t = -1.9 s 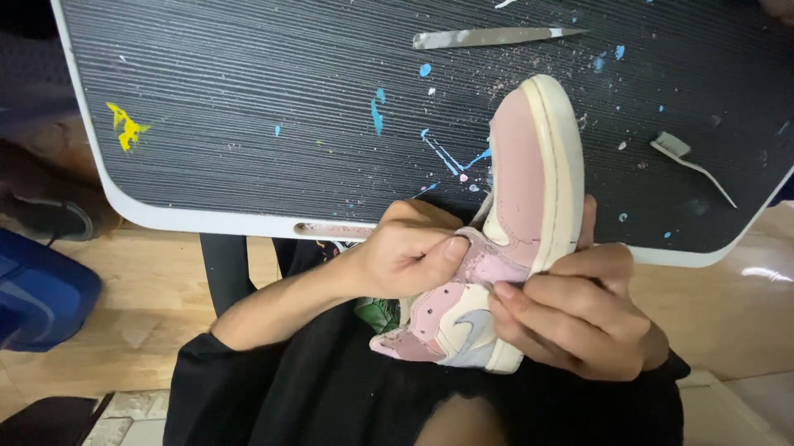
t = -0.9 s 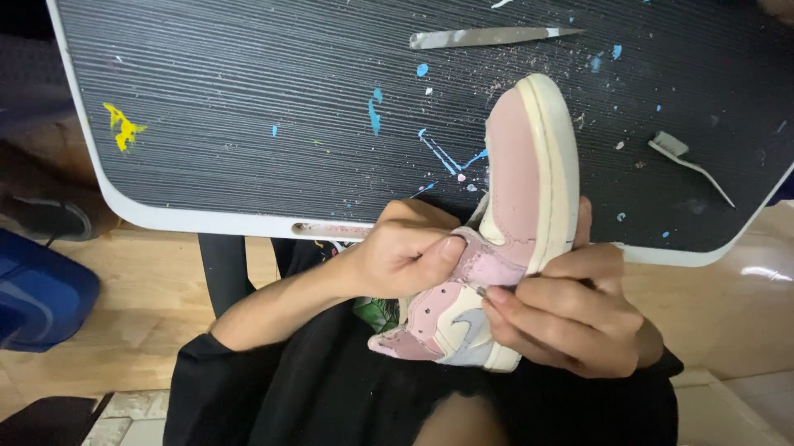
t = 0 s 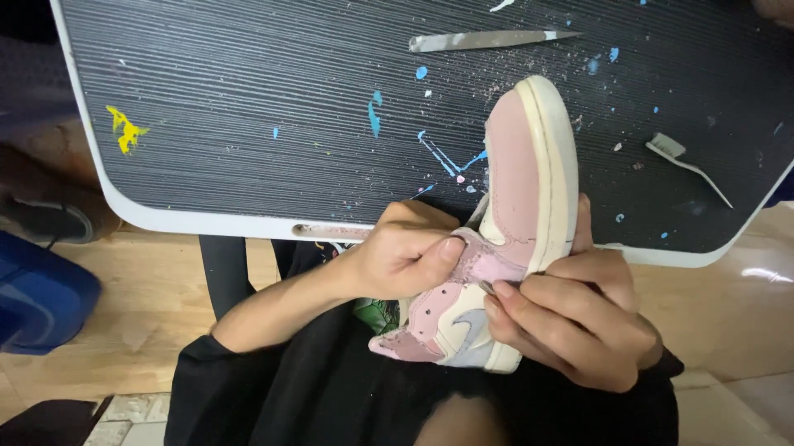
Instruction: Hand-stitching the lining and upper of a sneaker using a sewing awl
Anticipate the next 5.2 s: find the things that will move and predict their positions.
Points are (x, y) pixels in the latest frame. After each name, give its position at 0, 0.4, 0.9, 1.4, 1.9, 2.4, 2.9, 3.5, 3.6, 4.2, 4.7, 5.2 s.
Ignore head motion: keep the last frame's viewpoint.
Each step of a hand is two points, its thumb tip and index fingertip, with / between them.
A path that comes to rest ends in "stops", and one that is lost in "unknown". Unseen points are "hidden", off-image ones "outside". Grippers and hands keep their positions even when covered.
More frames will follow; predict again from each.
right hand: (495, 283)/(505, 294) (494, 284)/(503, 290) (488, 289)/(500, 291) (488, 289)/(554, 250) (497, 276)/(532, 269) (488, 295)/(504, 291) (494, 278)/(524, 283) (494, 270)/(507, 285) (487, 282)/(503, 296) (489, 292)/(504, 293) stops

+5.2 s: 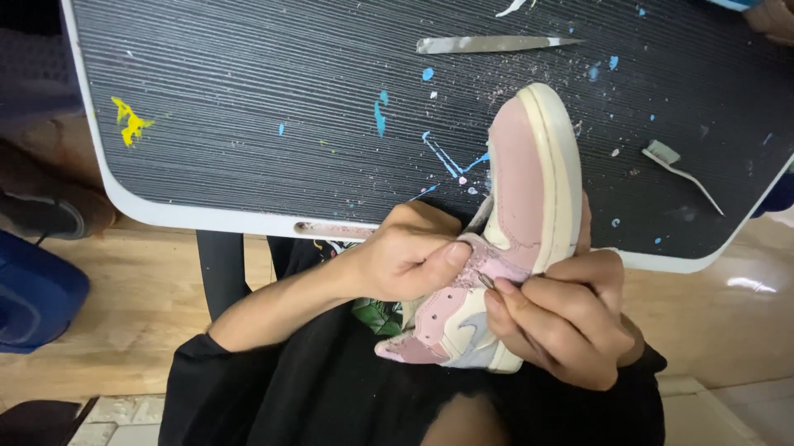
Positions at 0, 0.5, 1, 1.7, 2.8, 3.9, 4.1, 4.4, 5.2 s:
right hand: (488, 285)/(503, 290) (487, 293)/(504, 299) (493, 287)/(508, 295) (498, 293)/(511, 303) (494, 289)/(510, 300) (491, 286)/(509, 300) (494, 290)/(509, 299) (496, 289)/(514, 302) (501, 291)/(517, 309)

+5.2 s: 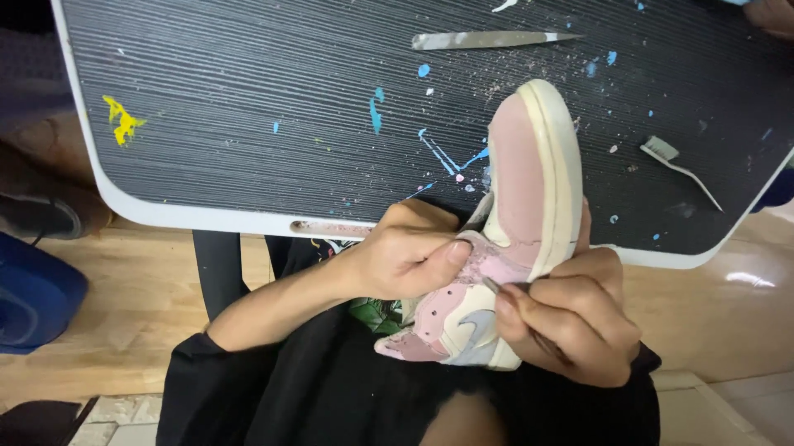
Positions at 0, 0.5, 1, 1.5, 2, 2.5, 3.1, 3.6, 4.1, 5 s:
pink and cream high-top sneaker: (502, 238) (500, 238) (502, 239) (520, 248) (491, 250) (513, 250) (543, 219) (546, 213) stops
thin metal sewing awl: (496, 290) (497, 298) (509, 309) (541, 324) (527, 324) (532, 267) (647, 359) (594, 299) (590, 307) (573, 299)
left hand: (466, 249)/(431, 268) (465, 249)/(427, 268) (457, 246)/(424, 267) (493, 296)/(442, 276) (458, 288)/(415, 284) (462, 304)/(489, 290) (515, 290)/(508, 272) (518, 275)/(520, 263) (516, 277)/(510, 273) (509, 274)/(519, 253)
right hand: (496, 291)/(513, 309) (495, 294)/(517, 318) (507, 303)/(526, 318) (545, 326)/(541, 319) (512, 313)/(509, 307) (530, 282)/(541, 264) (599, 341)/(609, 322) (587, 317)/(617, 327) (585, 319)/(619, 342) (574, 324)/(603, 335)

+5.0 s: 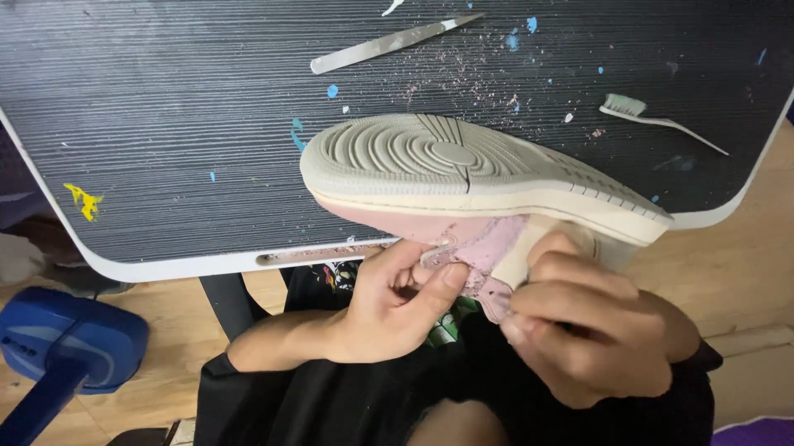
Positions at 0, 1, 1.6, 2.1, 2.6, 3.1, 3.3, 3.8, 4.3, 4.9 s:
left hand: (456, 277)/(468, 252) (455, 274)/(469, 241) (455, 274)/(468, 242) (455, 275)/(467, 243) (454, 274)/(466, 246) (454, 275)/(459, 268) stops
right hand: (506, 326)/(542, 333) (505, 315)/(536, 329) (501, 320)/(532, 332) (498, 315)/(527, 325) (500, 320)/(530, 328) (495, 320)/(534, 330) (499, 319)/(532, 328) stops

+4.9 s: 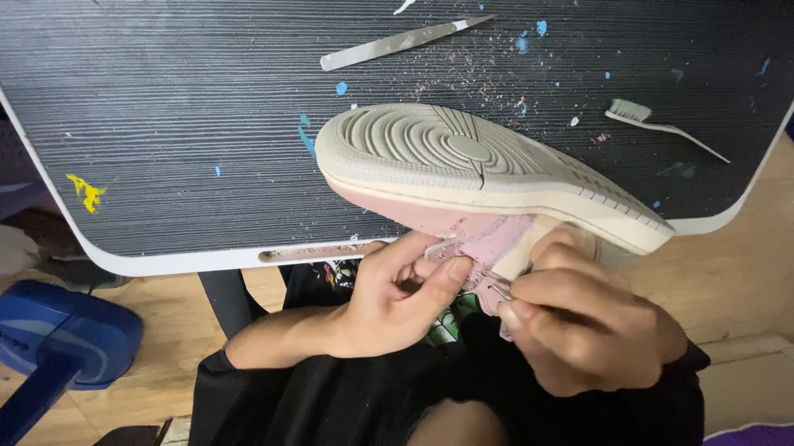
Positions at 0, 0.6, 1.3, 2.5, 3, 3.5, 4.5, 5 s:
left hand: (463, 271)/(461, 267) (463, 270)/(462, 269) (462, 269)/(460, 270) (462, 271)/(457, 275) (463, 270)/(456, 274) (464, 268)/(448, 279) (466, 267)/(458, 274) (466, 268)/(454, 277)

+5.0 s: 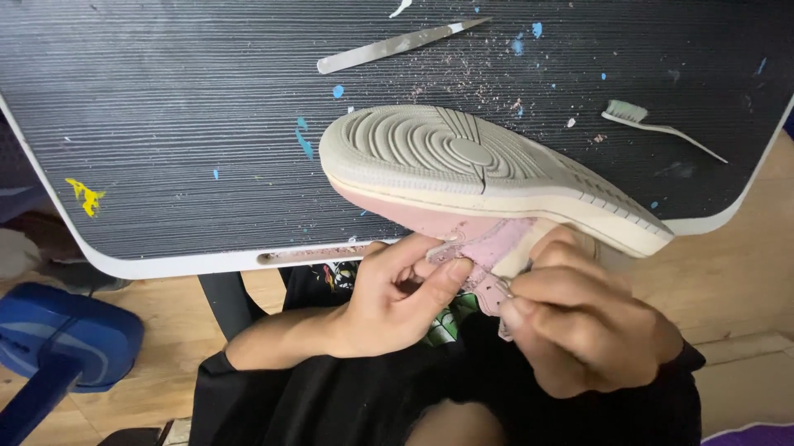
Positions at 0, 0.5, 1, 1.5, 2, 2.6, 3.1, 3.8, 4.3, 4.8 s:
left hand: (463, 270)/(451, 279) (464, 270)/(430, 290) (463, 269)/(456, 275) (461, 269)/(453, 275) (462, 269)/(456, 273) (461, 270)/(460, 270) (463, 268)/(447, 281) (461, 268)/(459, 269) (463, 270)/(456, 275) (462, 268)/(453, 276)
right hand: (510, 313)/(543, 330) (517, 309)/(550, 330) (514, 310)/(562, 339) (515, 311)/(549, 333) (512, 315)/(540, 331) (512, 312)/(546, 332) (514, 306)/(548, 331) (517, 309)/(546, 332) (519, 316)/(550, 332) (508, 316)/(541, 331)

